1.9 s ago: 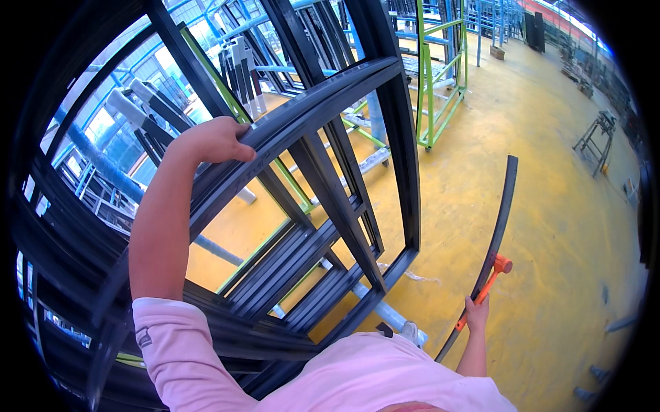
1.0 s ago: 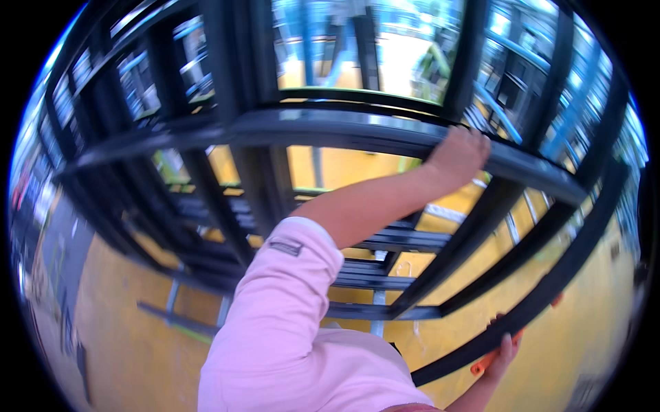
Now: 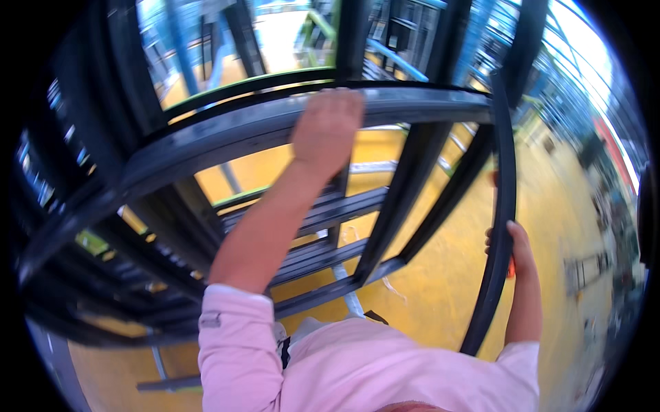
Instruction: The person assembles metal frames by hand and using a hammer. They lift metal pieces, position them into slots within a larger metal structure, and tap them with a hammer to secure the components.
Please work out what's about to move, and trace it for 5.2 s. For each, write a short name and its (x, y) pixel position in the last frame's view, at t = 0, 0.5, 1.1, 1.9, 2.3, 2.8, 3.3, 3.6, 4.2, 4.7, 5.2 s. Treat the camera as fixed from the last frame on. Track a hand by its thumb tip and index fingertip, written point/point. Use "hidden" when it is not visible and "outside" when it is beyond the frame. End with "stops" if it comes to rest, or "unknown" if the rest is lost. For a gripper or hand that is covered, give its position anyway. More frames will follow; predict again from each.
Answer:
orange mallet: (510, 257) (500, 240) (549, 161) outside outside outside outside hidden hidden outside outside
dark metal strip: (320, 111) (336, 121) stops
dark metal strip: (503, 221) (514, 200) (500, 103) outside outside outside hidden hidden hidden hidden hidden
left hand: (355, 116)/(361, 99) (384, 134)/(389, 113) (385, 263)/(388, 227) unknown
right hand: (515, 222)/(500, 229) (510, 253)/(495, 238) (498, 158)/(509, 123) outside outside unknown

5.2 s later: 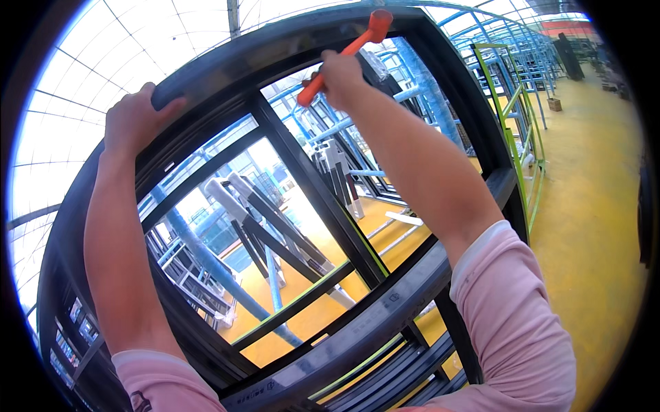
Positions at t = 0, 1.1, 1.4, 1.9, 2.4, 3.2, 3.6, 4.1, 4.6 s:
orange mallet: (354, 47) (77, 249) (58, 295) (62, 304) (62, 287) (65, 248) (47, 263) (48, 255) (44, 258)
dark metal strip: (268, 49) (110, 148) stops
left hand: (183, 99)/(150, 98) (202, 389)/(169, 368) (199, 391)/(166, 369) (201, 390)/(165, 370) (204, 391)/(169, 369) (78, 279)/(82, 271) (84, 216)/(96, 211) (70, 221)/(78, 212) (69, 223)/(77, 215)
right hand: (323, 55)/(327, 60) (31, 281)/(25, 254) (41, 286)/(35, 264) (41, 290)/(38, 270) (39, 277)/(37, 263) (70, 270)/(68, 236) (59, 286)/(45, 250) (59, 271)/(46, 246) (53, 272)/(35, 241)

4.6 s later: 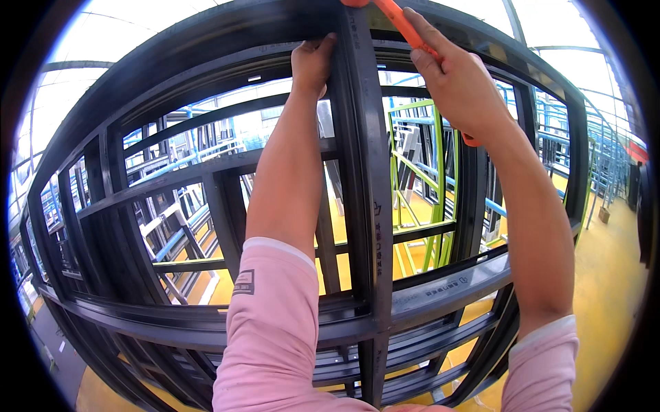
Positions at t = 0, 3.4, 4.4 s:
orange mallet: (408, 35) (428, 394) outside
left hand: (330, 33)/(330, 36) outside outside
right hand: (413, 57)/(410, 12) (414, 399)/(414, 390) outside

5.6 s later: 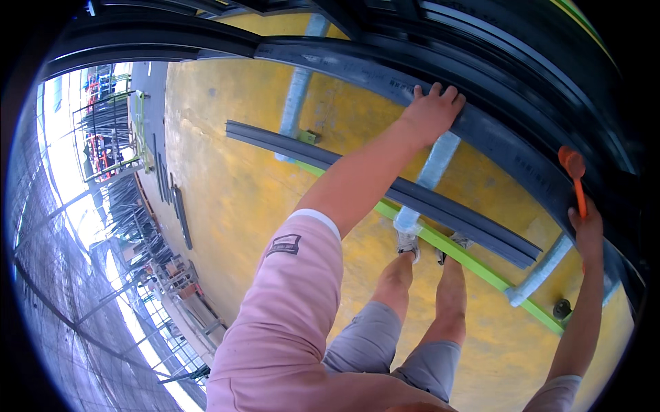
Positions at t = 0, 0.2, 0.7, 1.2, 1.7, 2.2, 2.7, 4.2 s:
orange mallet: (579, 191) (584, 186) (527, 264) (543, 235) (542, 202) (496, 158) (305, 71) (546, 216)
dark metal strip: (469, 122) (497, 119) (484, 118) (480, 118) (485, 121) (408, 77) (332, 54) (457, 109)
left hand: (438, 118)/(460, 94) (451, 109)/(465, 85) (429, 100)/(449, 80) (426, 106)/(447, 82) (434, 108)/(453, 84) (407, 83)/(397, 64) (345, 66)/(353, 62) (345, 65)/(343, 74)
right hand: (574, 207)/(580, 191) (578, 197)/(585, 182) (517, 270)/(520, 267) (535, 244)/(543, 239) (537, 217)/(547, 207) (491, 178)/(501, 162) (311, 74)/(310, 63) (537, 234)/(546, 225)

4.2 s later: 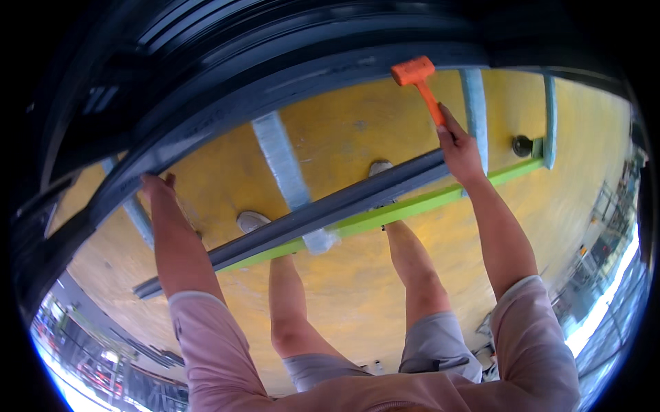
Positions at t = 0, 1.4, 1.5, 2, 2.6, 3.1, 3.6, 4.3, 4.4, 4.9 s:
orange mallet: (430, 103) (519, 81) (498, 79) (510, 78) (511, 82) (505, 108) (477, 80) (447, 95) (432, 128) (282, 291)
dark metal strip: (263, 95) (295, 78) (292, 79) (294, 76) (298, 77) (293, 76) (296, 79) (305, 74) (279, 81) (198, 112)
left hand: (141, 173)/(150, 178) (307, 98)/(304, 55) (305, 99)/(302, 55) (307, 99)/(304, 54) (310, 100)/(304, 54) (308, 98)/(301, 51) (310, 101)/(304, 53) (326, 96)/(320, 52) (311, 99)/(309, 61) (180, 287)/(177, 280)
right hand: (438, 128)/(438, 108) (513, 94)/(509, 82) (506, 95)/(500, 80) (507, 87)/(503, 74) (511, 102)/(503, 87) (500, 116)/(493, 114) (479, 79)/(468, 76) (452, 88)/(442, 89) (436, 116)/(425, 125) (294, 310)/(293, 292)

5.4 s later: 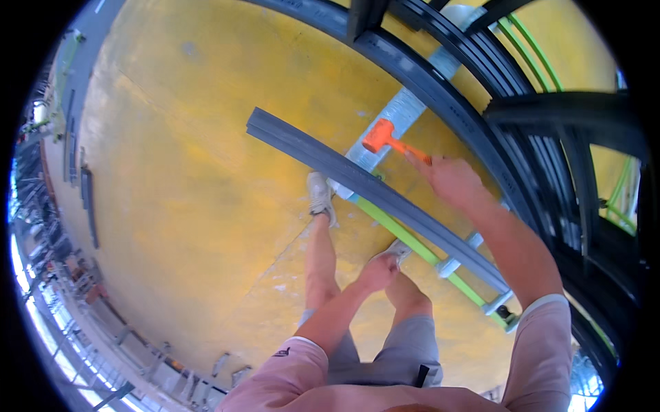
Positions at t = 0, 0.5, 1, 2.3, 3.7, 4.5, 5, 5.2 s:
orange mallet: (404, 149) (329, 88) (366, 46) (463, 194) hidden hidden hidden hidden
dark metal strip: (397, 206) (397, 206) (397, 206) (418, 188) hidden hidden hidden hidden
left hand: (393, 266)/(394, 256) (373, 210)/(374, 203) (368, 209)/(370, 203) (427, 175)/(420, 172) unknown
right hand: (438, 175)/(413, 151) (372, 88)/(339, 85) (395, 66)/(365, 57) (467, 220)/(472, 208) unknown

